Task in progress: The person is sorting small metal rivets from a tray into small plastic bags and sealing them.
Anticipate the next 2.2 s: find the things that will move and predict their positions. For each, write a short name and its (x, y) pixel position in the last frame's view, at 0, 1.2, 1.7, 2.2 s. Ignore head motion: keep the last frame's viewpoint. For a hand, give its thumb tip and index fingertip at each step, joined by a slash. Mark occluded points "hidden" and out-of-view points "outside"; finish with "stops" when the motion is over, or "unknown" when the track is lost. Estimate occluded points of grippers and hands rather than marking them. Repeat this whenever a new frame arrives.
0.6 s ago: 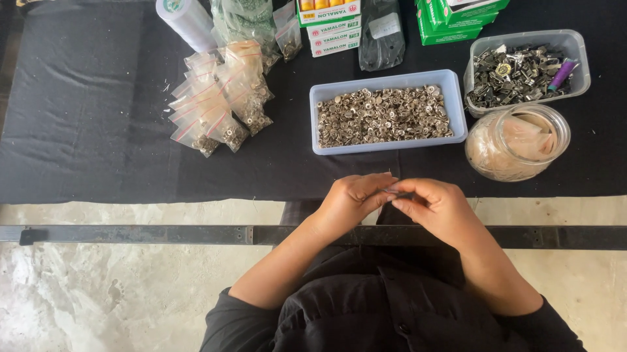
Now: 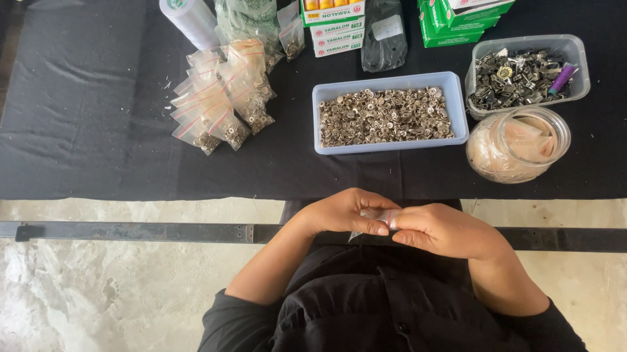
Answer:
small clear plastic zip bag: (376, 220) (331, 192) (313, 131) (351, 96)
left hand: (390, 238)/(401, 214) (335, 191)/(346, 172) (320, 133)/(318, 104) (359, 95)/(347, 68)
right hand: (396, 234)/(386, 234) (364, 129)/(355, 124) (384, 123)/(388, 124) (393, 130)/(391, 109)

